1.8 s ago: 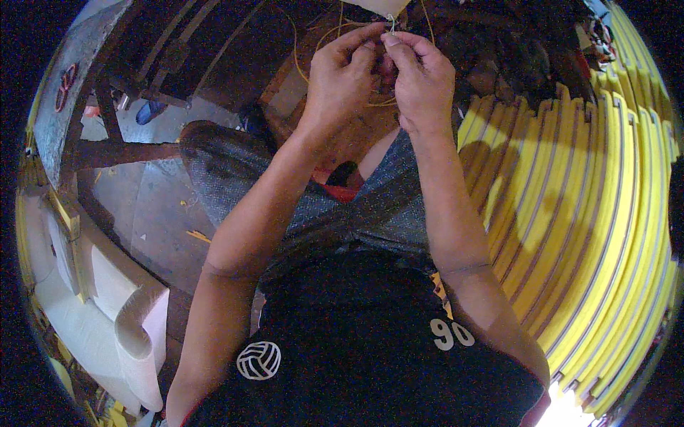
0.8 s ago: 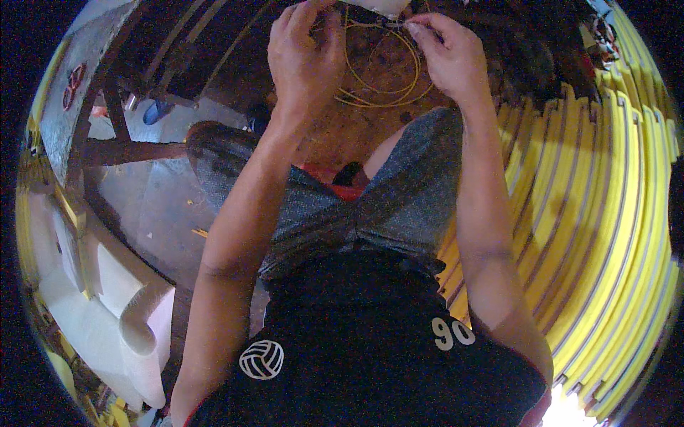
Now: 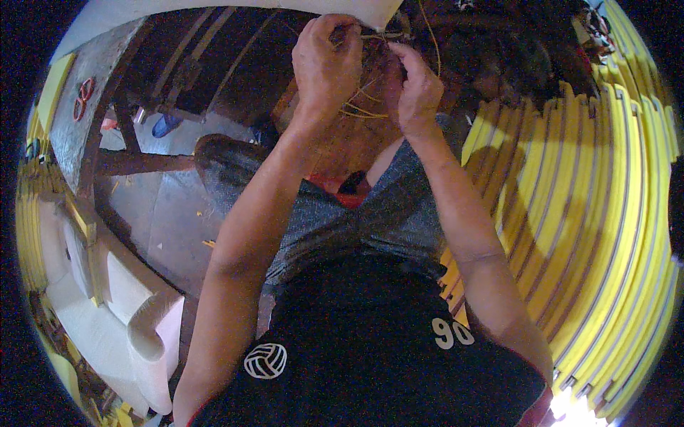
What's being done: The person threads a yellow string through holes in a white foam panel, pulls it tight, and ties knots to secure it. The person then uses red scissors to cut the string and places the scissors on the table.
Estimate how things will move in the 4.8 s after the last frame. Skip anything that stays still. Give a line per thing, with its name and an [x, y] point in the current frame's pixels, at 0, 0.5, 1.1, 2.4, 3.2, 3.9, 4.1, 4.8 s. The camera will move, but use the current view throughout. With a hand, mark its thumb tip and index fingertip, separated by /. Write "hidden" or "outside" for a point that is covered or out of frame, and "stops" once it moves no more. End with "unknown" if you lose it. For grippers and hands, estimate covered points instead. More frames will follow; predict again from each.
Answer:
thin pale yellow string: [372, 37] [370, 33] [401, 70] [255, 129] [281, 171] [347, 62] [348, 79] [346, 104]
left hand: [355, 30]/[348, 24] [353, 26]/[343, 20] [301, 32]/[296, 28] [169, 294]/[167, 291] [195, 295]/[189, 288] [326, 88]/[330, 71] [341, 97]/[346, 82] [343, 119]/[351, 105]
right hand: [392, 56]/[391, 43] [386, 43]/[386, 29] [434, 121]/[428, 117] [380, 66]/[384, 49] [345, 61]/[335, 55] [390, 173]/[389, 163] [388, 160]/[384, 149] [92, 103]/[95, 92]

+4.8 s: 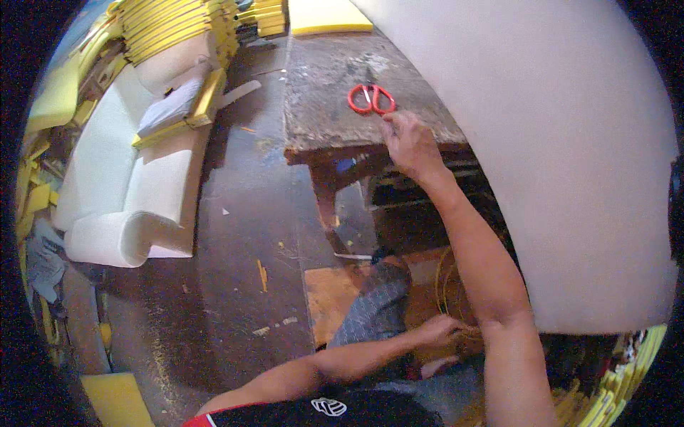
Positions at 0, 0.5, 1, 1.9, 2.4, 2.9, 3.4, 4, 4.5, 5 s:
red-handled scissors: [370, 91] [381, 100] [410, 260] [521, 358] [524, 356] [524, 354] [527, 353] [464, 391] [476, 415] [466, 399]
thin pale yellow string: [470, 329] [471, 329] [475, 324] [484, 312] [482, 310] [482, 309] [476, 305] [457, 348] [435, 387] [391, 357]
left hand: [461, 335]/[471, 331] [461, 335]/[467, 331] [445, 313]/[450, 312] [433, 316]/[439, 315] [434, 312]/[440, 310] [434, 310]/[440, 308] [433, 308]/[440, 304] [398, 369]/[397, 364] [414, 374]/[416, 369] [287, 320]/[290, 311]
right hand: [385, 129]/[390, 121] [385, 108]/[391, 104] [412, 281]/[428, 239] [513, 356]/[506, 358] [520, 357]/[512, 355] [518, 357]/[516, 354] [517, 356]/[518, 352] [435, 382]/[445, 372] [454, 399]/[460, 393] [449, 383]/[460, 377]

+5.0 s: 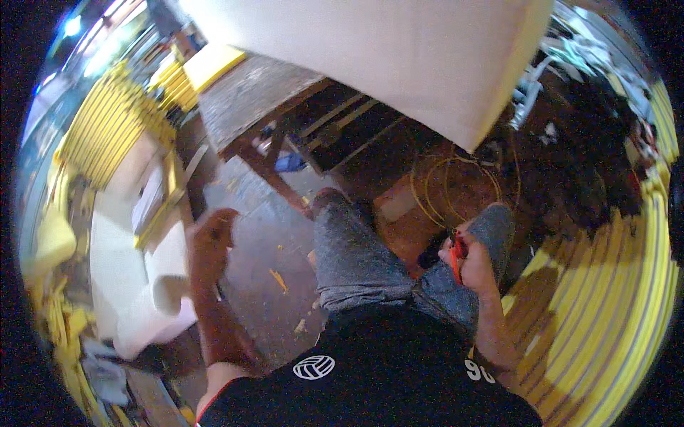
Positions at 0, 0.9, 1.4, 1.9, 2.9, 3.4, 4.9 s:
red-handled scissors: [457, 252] [404, 211] [283, 114] [268, 108] [251, 97] stops
thin pale yellow string: [363, 250] [307, 246] hidden hidden [145, 206] [100, 247] [106, 182]
left hand: [231, 220]/[235, 217] [327, 231]/[326, 229] [312, 248]/[311, 249] [214, 261]/[221, 260] [119, 245]/[124, 260] [75, 299]/[82, 313] [55, 186]/[55, 194]
right hand: [441, 253]/[451, 243] [413, 224]/[413, 216] [291, 124]/[299, 119] [274, 110]/[277, 105] [155, 170]/[162, 175] [134, 181]/[141, 184] [167, 146]/[172, 145]

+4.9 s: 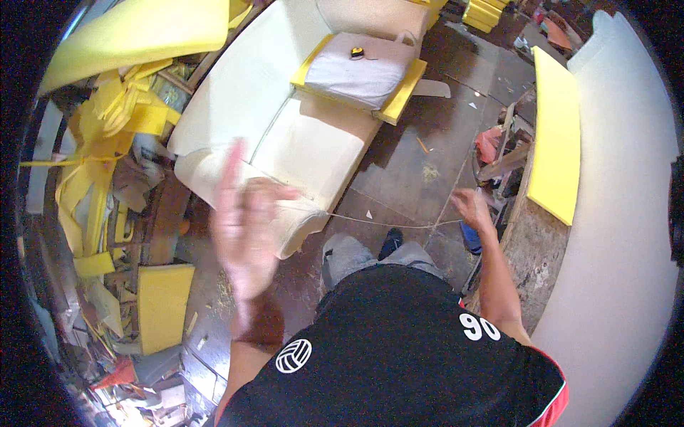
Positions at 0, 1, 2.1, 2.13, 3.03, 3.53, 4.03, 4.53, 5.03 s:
thin pale yellow string: [374, 223] [385, 115] [406, 117] [407, 117] [456, 99] [457, 96] [450, 102] [442, 103] [432, 108]
left hand: [258, 190]/[235, 148] [369, 120]/[384, 121] [394, 117]/[402, 114] [397, 115]/[407, 111] [424, 75]/[455, 101] [436, 131]/[454, 94] [428, 144]/[450, 102] [419, 134]/[440, 104] [418, 109]/[427, 104]
right hand: [456, 203]/[457, 198] [389, 122]/[383, 125] [413, 126]/[418, 123] [415, 125]/[420, 122] [453, 107]/[461, 104] [462, 100]/[459, 102] [458, 106]/[454, 107] [443, 115]/[448, 111] [435, 113]/[430, 116]

